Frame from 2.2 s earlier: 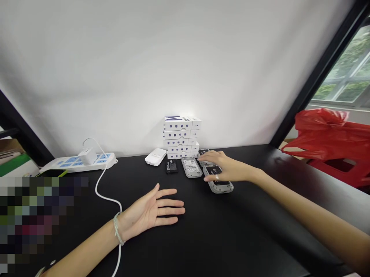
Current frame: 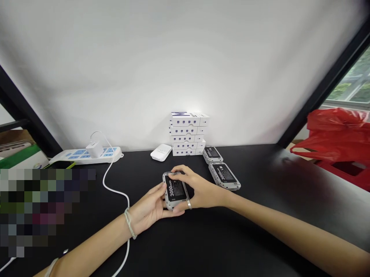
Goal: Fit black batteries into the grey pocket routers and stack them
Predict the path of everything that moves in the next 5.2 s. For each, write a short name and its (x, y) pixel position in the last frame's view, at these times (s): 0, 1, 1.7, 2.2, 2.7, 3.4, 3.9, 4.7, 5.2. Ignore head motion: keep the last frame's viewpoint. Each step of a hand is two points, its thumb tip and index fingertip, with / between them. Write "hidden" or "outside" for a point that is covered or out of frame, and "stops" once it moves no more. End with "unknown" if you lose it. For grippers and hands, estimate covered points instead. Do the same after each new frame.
grey pocket router: (224, 174) (224, 174) (223, 174) (178, 187) (178, 194) (171, 187) (172, 190) (184, 200) (196, 164)
grey pocket router: (176, 190) (214, 151) stops
black battery: (224, 173) (224, 173) (223, 171) (178, 188) (175, 184) (185, 162) (179, 163) stops
black battery: (176, 189) (214, 150) stops
left hand: (168, 181)/(176, 181) (168, 177)/(182, 183) (170, 178)/(182, 184) (167, 177)/(174, 171) (170, 175)/(177, 173) (163, 171)/(169, 168) (163, 172)/(179, 177) (177, 182)/(184, 184) (173, 179)/(184, 183)
right hand: (179, 213)/(168, 176) (216, 162)/(210, 147) (222, 179)/(227, 156) (169, 198)/(174, 176) (167, 197)/(172, 178) (183, 161)/(182, 156) (178, 161)/(176, 158) (190, 226)/(171, 180) (196, 177)/(190, 162)

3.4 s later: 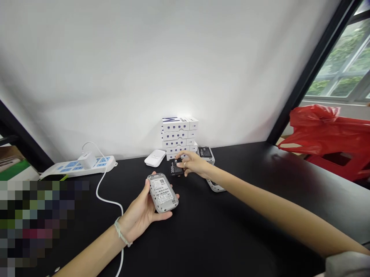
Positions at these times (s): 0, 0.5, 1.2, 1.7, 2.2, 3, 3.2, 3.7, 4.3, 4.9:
grey pocket router: (162, 193) (163, 196) (175, 204) (189, 168) stops
grey pocket router: (216, 185) (216, 185) (216, 185) (216, 185) (217, 178) (182, 214) (174, 204) (172, 194) (164, 194) (172, 196)
black battery: (217, 176) (217, 176) (217, 176) (217, 176) (217, 178) (176, 209) (172, 202) (171, 191) (171, 165) (174, 163)
left hand: (154, 178)/(160, 174) (154, 178)/(171, 183) (167, 188)/(176, 189) (163, 185)/(176, 187) (163, 188)/(175, 190) (165, 187)/(182, 193) (162, 184)/(178, 191) (160, 182)/(169, 181) (156, 180)/(162, 179) (156, 182)/(174, 187)
right hand: (174, 166)/(174, 161) (171, 166)/(169, 163) (181, 231)/(163, 186) (189, 181)/(183, 166) (225, 198)/(216, 178) (186, 260)/(167, 193) (183, 248)/(165, 189) (165, 210)/(163, 183) (167, 172)/(169, 160) (178, 224)/(158, 176)

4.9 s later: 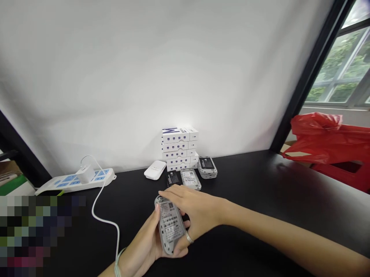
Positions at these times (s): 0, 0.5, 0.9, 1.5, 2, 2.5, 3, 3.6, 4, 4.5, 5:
grey pocket router: (207, 165) (207, 165) (207, 165) (210, 156) (173, 219) (169, 214) (159, 205) (157, 204) (161, 207) (192, 180) (195, 174)
grey pocket router: (171, 225) (197, 182) (196, 179) (196, 177) (196, 177) (196, 177) (196, 177) (196, 177) (196, 177) hidden hidden
black battery: (207, 163) (207, 163) (207, 163) (210, 155) (173, 213) (170, 210) (166, 200) (172, 185) (176, 176) stops
left hand: (157, 200)/(176, 204) (164, 204)/(176, 203) (166, 204)/(177, 203) (166, 205)/(177, 206) (164, 200)/(180, 205) (163, 201)/(177, 203) (157, 199)/(162, 188) (153, 195)/(158, 190) (158, 194)/(168, 194) (161, 197)/(176, 199) (162, 198)/(174, 198)
right hand: (180, 250)/(159, 192) (192, 203)/(180, 169) (192, 190)/(183, 175) (208, 172)/(206, 145) (185, 259)/(166, 201) (172, 260)/(169, 200) (161, 214)/(159, 186) (166, 181)/(170, 172) (165, 220)/(155, 176) (190, 203)/(181, 169) (196, 187)/(190, 159)

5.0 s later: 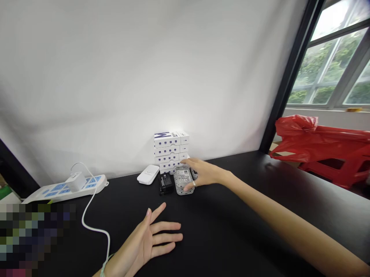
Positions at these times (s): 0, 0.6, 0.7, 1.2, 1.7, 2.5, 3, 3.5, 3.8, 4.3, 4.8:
grey pocket router: (198, 167) (201, 164) (197, 162) (151, 226) (141, 215) (138, 216) (136, 216) (137, 216) (138, 216) (137, 216) (150, 231)
black battery: (199, 165) (201, 162) (198, 160) (156, 219) (153, 211) (148, 208) hidden hidden hidden (160, 185) (160, 181)
left hand: (151, 203)/(165, 202) (157, 204)/(166, 205) (156, 205)/(168, 206) (151, 205)/(168, 205) (142, 201)/(159, 199) (142, 204)/(149, 196) (140, 202)/(152, 199) (141, 202)/(152, 198) (139, 201)/(151, 197) (141, 202)/(152, 199) (146, 209)/(169, 210)
right hand: (186, 190)/(181, 162) (201, 177)/(198, 152) (199, 181)/(195, 153) outside/(155, 206) (147, 247)/(158, 199) (147, 206)/(151, 185) (154, 182)/(159, 174) (153, 184)/(158, 171) (151, 193)/(160, 172) (169, 188)/(155, 178) (170, 261)/(146, 195)

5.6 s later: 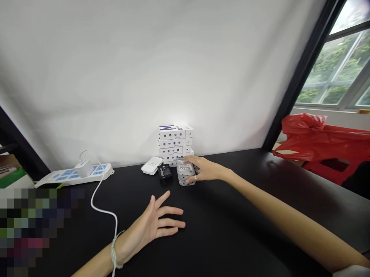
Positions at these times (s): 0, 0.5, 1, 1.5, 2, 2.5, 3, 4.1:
grey pocket router: (200, 165) (200, 165) (207, 166) (164, 217) (161, 215) (156, 210) (154, 204) (156, 205)
black battery: (199, 163) (199, 163) (207, 164) (166, 213) (162, 210) (163, 203) (165, 168) hidden
left hand: (155, 191)/(170, 190) (155, 193)/(169, 191) (157, 193)/(170, 192) (160, 200)/(167, 192) (157, 196)/(166, 193) (154, 193)/(164, 191) (145, 189)/(159, 192) (146, 188)/(159, 190)
right hand: (188, 182)/(183, 163) (197, 170)/(196, 156) (208, 177)/(208, 156) (175, 252)/(162, 198) (173, 255)/(161, 195) (165, 244)/(167, 191) (166, 166)/(164, 164) (152, 175)/(159, 166)

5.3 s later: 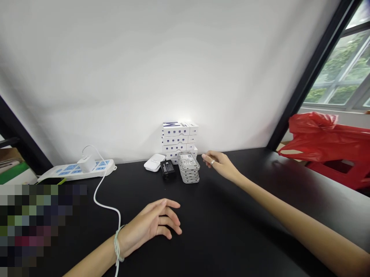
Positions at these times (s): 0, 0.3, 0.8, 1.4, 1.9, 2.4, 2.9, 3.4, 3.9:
grey pocket router: (188, 162) (188, 161) (170, 206) (164, 207) (165, 206) (169, 210) (172, 222) (206, 228) (204, 161)
black battery: (167, 167) (167, 167) (167, 167) (167, 168) (163, 195) (168, 206) (172, 218) (205, 222) (204, 160)
left hand: (166, 196)/(179, 205) (171, 198)/(180, 209) (168, 200)/(176, 195) (153, 185)/(175, 197) (150, 185)/(174, 192) (159, 191)/(173, 193) (169, 196)/(173, 194) (170, 199)/(179, 203) (171, 204)/(180, 207)
right hand: (202, 156)/(204, 163) (194, 159)/(203, 166) (179, 192)/(190, 204) (171, 179)/(167, 164) (165, 218)/(156, 181) (169, 241)/(161, 189) (189, 238)/(171, 193) (223, 259)/(194, 204) (207, 170)/(200, 155)

